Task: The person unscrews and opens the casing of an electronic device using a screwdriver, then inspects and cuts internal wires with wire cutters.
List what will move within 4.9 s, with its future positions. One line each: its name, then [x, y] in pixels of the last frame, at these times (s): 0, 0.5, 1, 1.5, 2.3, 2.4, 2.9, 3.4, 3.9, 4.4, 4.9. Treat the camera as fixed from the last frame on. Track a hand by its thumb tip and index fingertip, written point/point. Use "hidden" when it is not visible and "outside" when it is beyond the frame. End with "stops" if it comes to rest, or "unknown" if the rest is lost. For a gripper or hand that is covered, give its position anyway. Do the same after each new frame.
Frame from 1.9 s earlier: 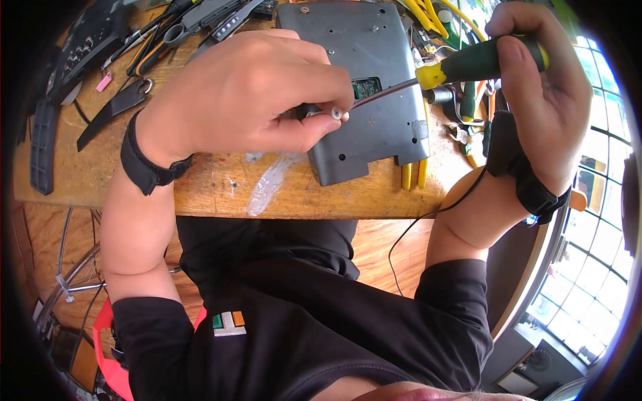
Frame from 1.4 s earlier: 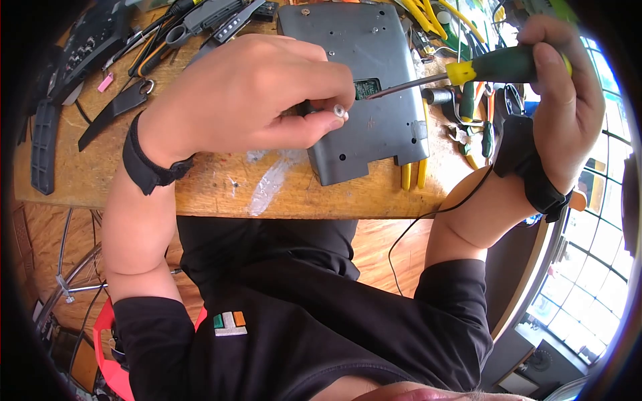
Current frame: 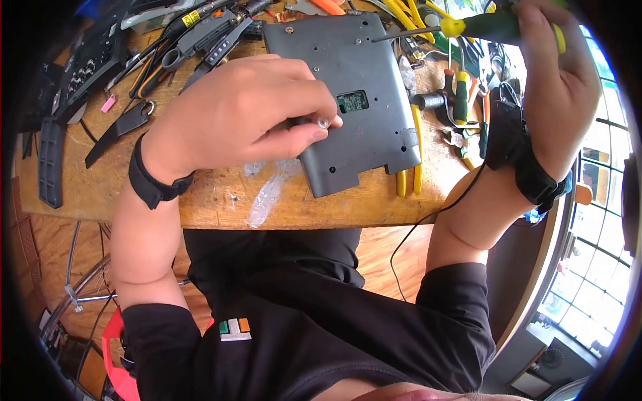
green and yellow screwdriver: [464, 27] [447, 20] [441, 20] [438, 16] [421, 3] [420, 3] outside outside [427, 3] [426, 2] outside
left hand: [299, 125]/[330, 119] [298, 128]/[329, 118] [300, 129]/[330, 119] [298, 128]/[328, 118] [299, 127]/[328, 117] [299, 127]/[329, 117] [299, 127]/[328, 117] [298, 126]/[326, 115] [300, 128]/[326, 119] [302, 127]/[327, 119] [310, 132]/[323, 120]
right hand: [528, 12]/[521, 9] outside/[499, 2] outside/[494, 2] [501, 13]/outside outside outside unknown

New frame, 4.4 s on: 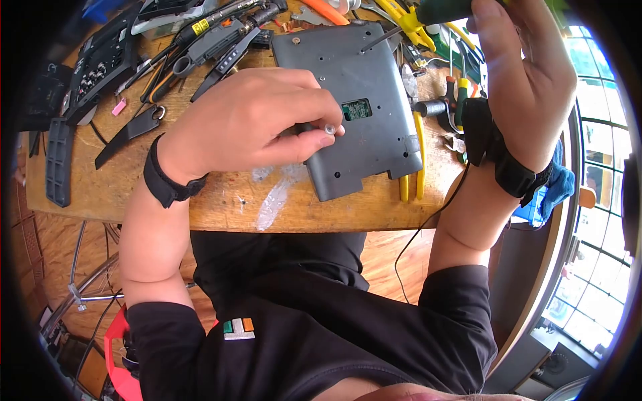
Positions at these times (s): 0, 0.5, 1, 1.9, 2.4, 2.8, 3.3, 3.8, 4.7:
green and yellow screwdriver: [422, 15] [408, 6] [418, 15] [456, 3] [618, 172] [543, 256] [542, 246] [544, 232] [541, 236]
small silver screw with washer: [330, 129] [334, 129] [334, 125] [269, 12] [275, 20] [267, 18] [268, 20] stops
left hand: [308, 134]/[331, 126] [315, 139]/[328, 128] [317, 130]/[326, 119] [269, 21]/[269, 17] [272, 25]/[265, 24] [264, 22]/[262, 20] [264, 23]/[264, 23] stops
right hand: [492, 10]/outside outside outside outside unknown

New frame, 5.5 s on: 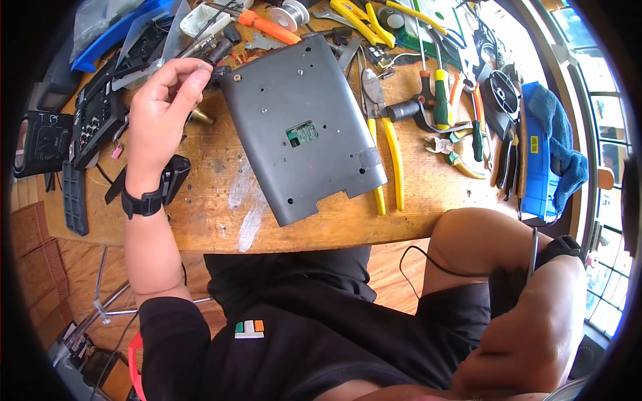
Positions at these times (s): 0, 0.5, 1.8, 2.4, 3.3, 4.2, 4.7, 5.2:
green and yellow screwdriver: [533, 256] [531, 258] [530, 259] outside [345, 59] [345, 52] [351, 51] [343, 8]
right hand: [502, 381]/[482, 373] [514, 375]/[495, 368] [505, 385]/[468, 383] [479, 389]/[475, 367] [361, 16]/outside [330, 34]/[344, 25] [343, 29]/[355, 26] [337, 2]/outside

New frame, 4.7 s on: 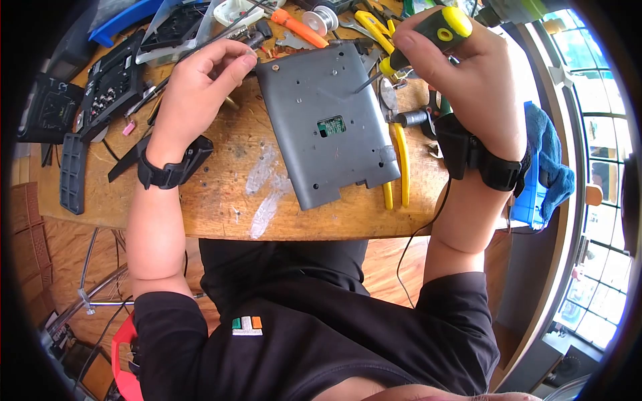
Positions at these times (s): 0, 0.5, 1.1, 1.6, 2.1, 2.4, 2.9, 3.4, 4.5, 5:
green and yellow screwdriver: [396, 61] [401, 28] [375, 30] [360, 6] [364, 3] [366, 2] [367, 2] [366, 6] [368, 11] [367, 13]
left hand: [248, 61]/[250, 58] [251, 63]/[251, 57] [251, 64]/[250, 57] [253, 64]/[251, 59] [251, 66]/[253, 60] [253, 65]/[254, 61] [252, 66]/[254, 60] [251, 66]/[254, 61] [249, 62]/[252, 53] [243, 56]/[235, 51]
right hand: [395, 43]/[401, 42] [400, 23]/[406, 20] [376, 23]/[387, 20] [341, 9]/outside [350, 9]/[344, 9] [352, 10]/[346, 9] [353, 11]/[346, 11] [350, 16]/[345, 15] [349, 21]/[343, 21] [348, 23]/[343, 24]

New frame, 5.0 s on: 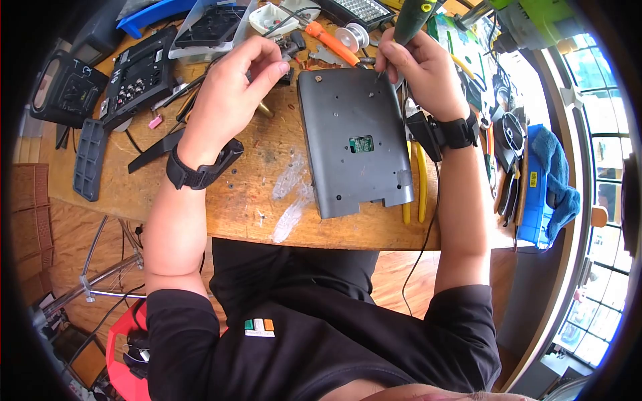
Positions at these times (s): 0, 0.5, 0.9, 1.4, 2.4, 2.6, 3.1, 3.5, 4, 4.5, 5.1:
green and yellow screwdriver: [401, 37] [400, 39] [402, 39] [602, 267] [565, 291] [564, 287] [561, 300] [558, 301] [558, 306] [603, 227] [540, 58]
left hand: [285, 65]/[276, 59] [285, 59]/[286, 41] [288, 68]/[289, 60] [283, 67]/[282, 63] [287, 66]/[284, 62] [287, 66]/[284, 62] [288, 67]/[286, 63] [290, 69]/[287, 65] [292, 71]/[290, 66] [297, 84]/[302, 70] [306, 96]/[312, 74]
right hand: [384, 45]/[379, 45] [386, 47]/[379, 46] [387, 47]/[379, 45] [573, 317]/[598, 304] [529, 318]/[533, 327] [524, 312]/[531, 313] [529, 319]/[526, 333] [530, 316]/[527, 327] [525, 328]/[521, 340] [593, 270]/[592, 253] [560, 66]/[547, 29]

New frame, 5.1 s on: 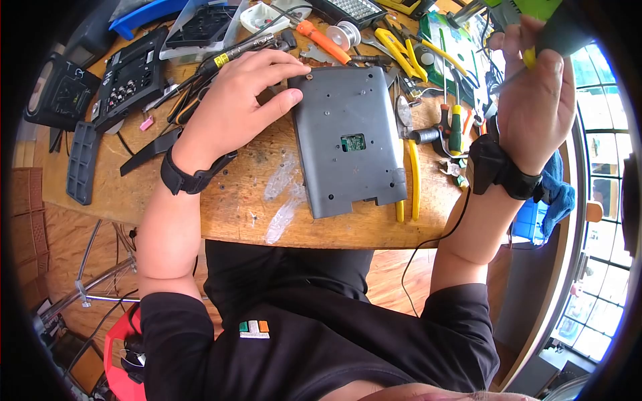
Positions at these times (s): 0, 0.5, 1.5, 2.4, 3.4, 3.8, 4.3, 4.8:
green and yellow screwdriver: [534, 54] [459, 38] [375, 46] [353, 46] [359, 38] stops
right hand: [555, 61]/[541, 25] [460, 39]/[472, 7] [378, 56]/[392, 16] [358, 56]/[369, 13] [373, 39]/outside [362, 37]/outside [372, 40]/outside [367, 42]/outside

